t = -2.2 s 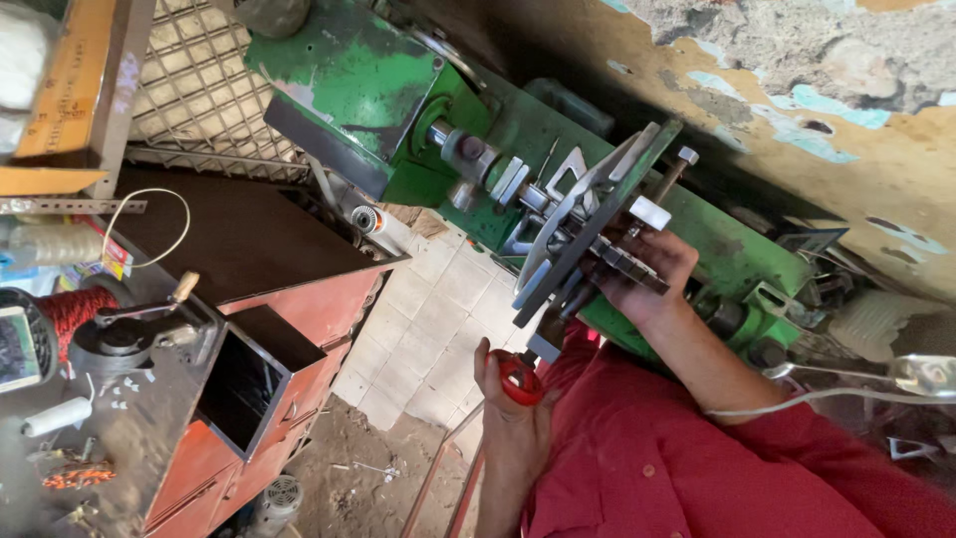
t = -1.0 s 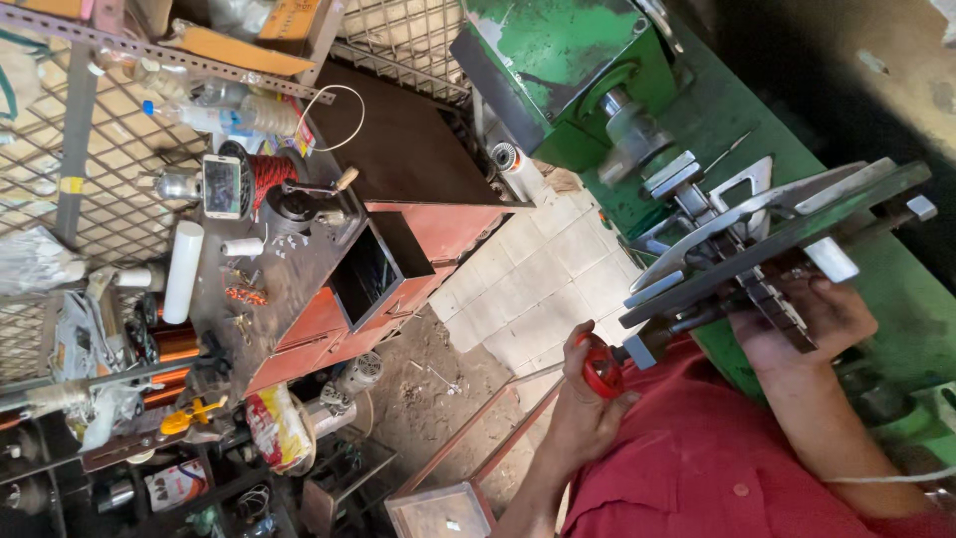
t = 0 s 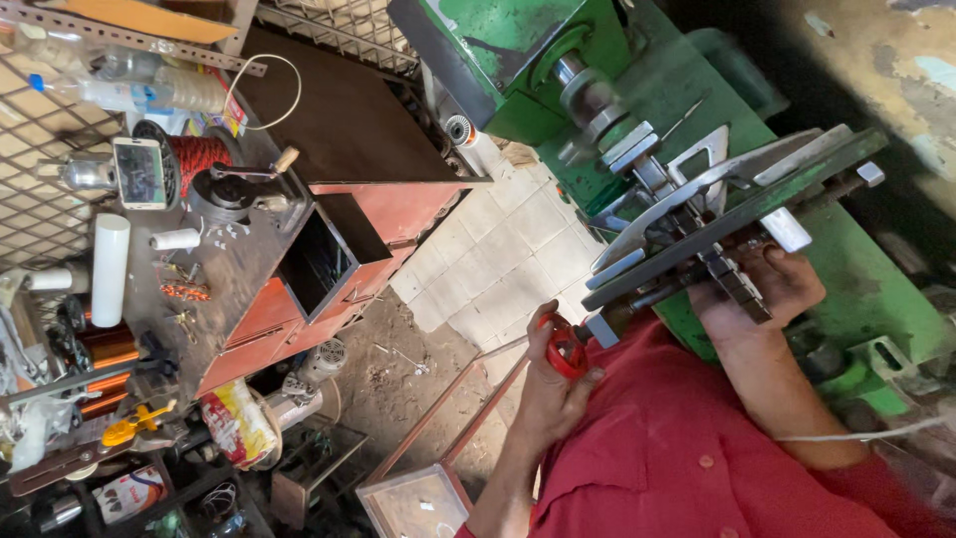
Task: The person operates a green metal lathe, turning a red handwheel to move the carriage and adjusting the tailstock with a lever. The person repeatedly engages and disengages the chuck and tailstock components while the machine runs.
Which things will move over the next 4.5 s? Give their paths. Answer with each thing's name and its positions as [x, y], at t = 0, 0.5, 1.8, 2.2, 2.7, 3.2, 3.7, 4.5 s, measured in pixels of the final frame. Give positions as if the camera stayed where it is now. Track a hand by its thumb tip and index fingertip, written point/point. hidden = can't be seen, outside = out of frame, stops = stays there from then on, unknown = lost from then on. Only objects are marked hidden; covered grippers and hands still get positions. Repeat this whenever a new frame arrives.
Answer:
round slotted metal stator: [732, 279] [736, 281] [721, 282] [725, 277] [733, 272] [718, 275] [710, 276] [720, 272]
left hand: [599, 369]/[549, 316] [603, 371]/[548, 319] [605, 354]/[549, 323] [603, 354]/[547, 322] [590, 330]/[548, 323] [571, 336]/[540, 328] [579, 348]/[541, 333] [592, 332]/[552, 302]
right hand: [784, 251]/[753, 212] [784, 253]/[749, 216] [775, 251]/[740, 238] [774, 248]/[735, 212] [779, 249]/[746, 223] [764, 245]/[725, 217] [762, 248]/[734, 222] [767, 242]/[730, 212]

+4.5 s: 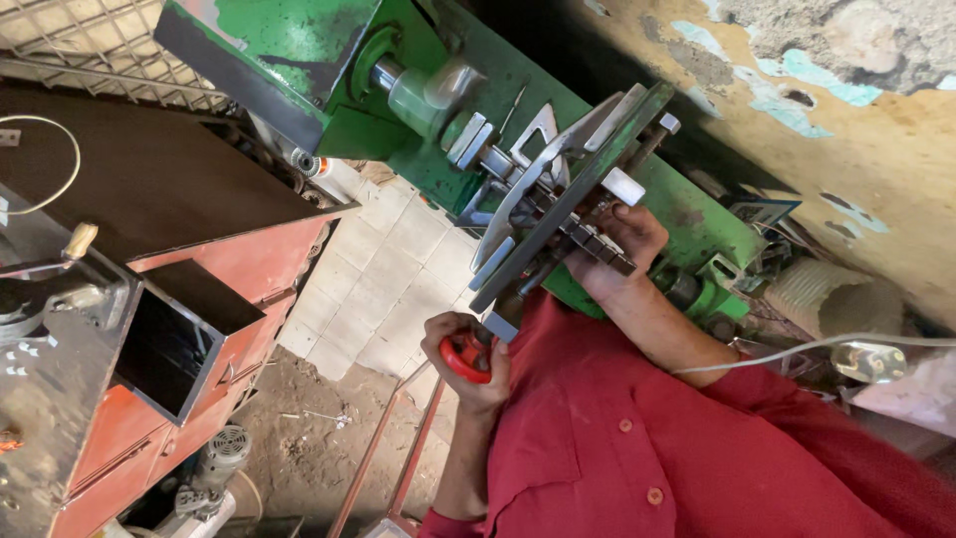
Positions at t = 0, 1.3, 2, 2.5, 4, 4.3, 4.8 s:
red handwheel: [466, 356] [460, 354] [450, 313] [419, 391] [479, 387] [478, 388] [475, 380]
chrome lever with knob: [829, 357] [829, 357] [829, 357] [829, 357] [807, 360] [804, 356] [810, 352]
left hand: [503, 335]/[455, 318] [483, 340]/[445, 325] [470, 301]/[441, 285] outside [495, 361]/[483, 355] [494, 370]/[483, 363] [497, 371]/[480, 365]
right hand: [625, 206]/[588, 187] [648, 314]/[611, 264] [718, 394]/[721, 369] [873, 428]/[884, 411] [878, 318]/[879, 310] [877, 327]/[885, 318] [886, 328]/[890, 325]

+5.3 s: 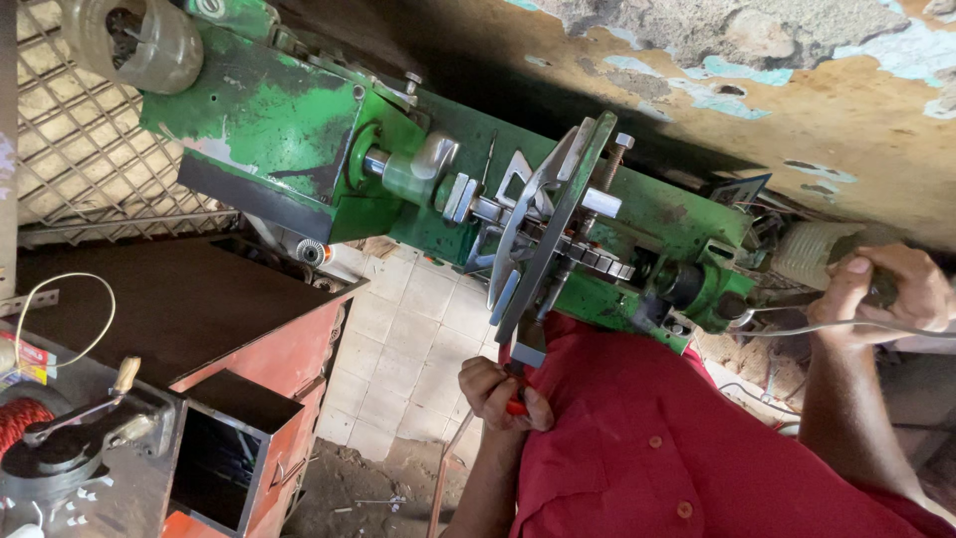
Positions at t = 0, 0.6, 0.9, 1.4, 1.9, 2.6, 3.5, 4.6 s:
chrome lever with knob: [804, 300] [800, 300] [796, 297] [790, 293] [788, 298] [842, 324] stops
left hand: [529, 387]/[514, 383] [525, 388]/[508, 383] [529, 379]/[509, 375] [532, 373]/[511, 369] [484, 399]/[462, 372] [519, 262]/[520, 223] [477, 352]/[494, 307] [615, 297]/[551, 258]
right hand: [860, 259]/[869, 248] [855, 256]/[858, 254] [855, 252]/[858, 248] [853, 245]/[852, 248] [849, 251]/[850, 254] [704, 323]/[715, 301] [583, 316]/[528, 265] [864, 349]/[868, 347]

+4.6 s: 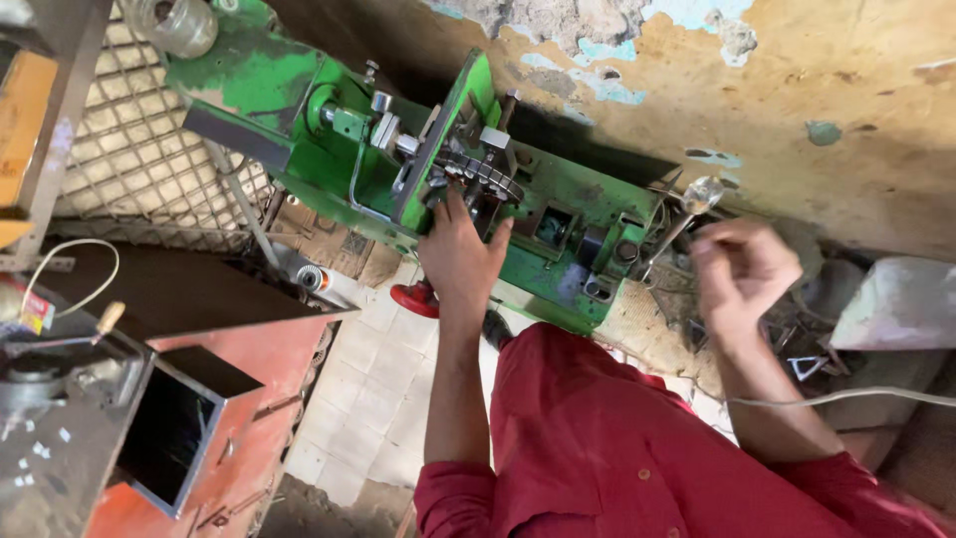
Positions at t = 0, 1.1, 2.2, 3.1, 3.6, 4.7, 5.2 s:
chrome lever with knob: [680, 224] [636, 310] [657, 247] [653, 228] [664, 223] stops
left hand: [510, 221]/[451, 182] [558, 223]/[489, 210] [528, 177]/[463, 168] [515, 167]/[476, 156] [521, 310]/[507, 283] [455, 306]/[469, 292] [457, 287]/[442, 281]
right hand: [709, 235]/[708, 230] [584, 395]/[592, 384] [699, 223]/[700, 240] [661, 143]/[665, 144] [511, 168]/[488, 170] [501, 164]/[470, 161] [509, 166]/[478, 161]

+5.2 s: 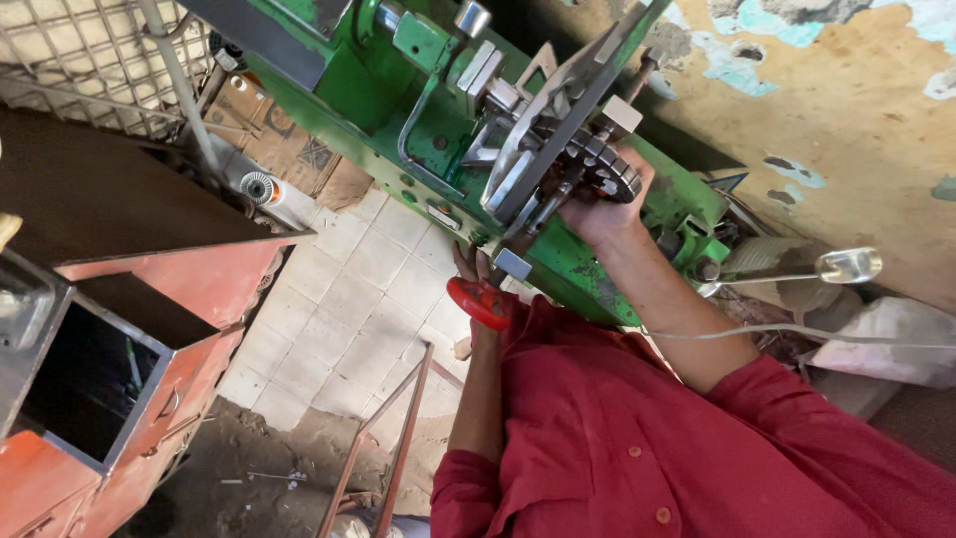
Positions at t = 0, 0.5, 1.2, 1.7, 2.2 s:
left hand: [481, 259]/[458, 245] [655, 361]/[651, 326] outside/[950, 231] outside/[932, 224] [922, 220]/[951, 166]
right hand: [619, 153]/[580, 136] [607, 153]/[572, 135] [619, 169]/[565, 151] [673, 368]/[656, 337] [857, 209]/[927, 203]

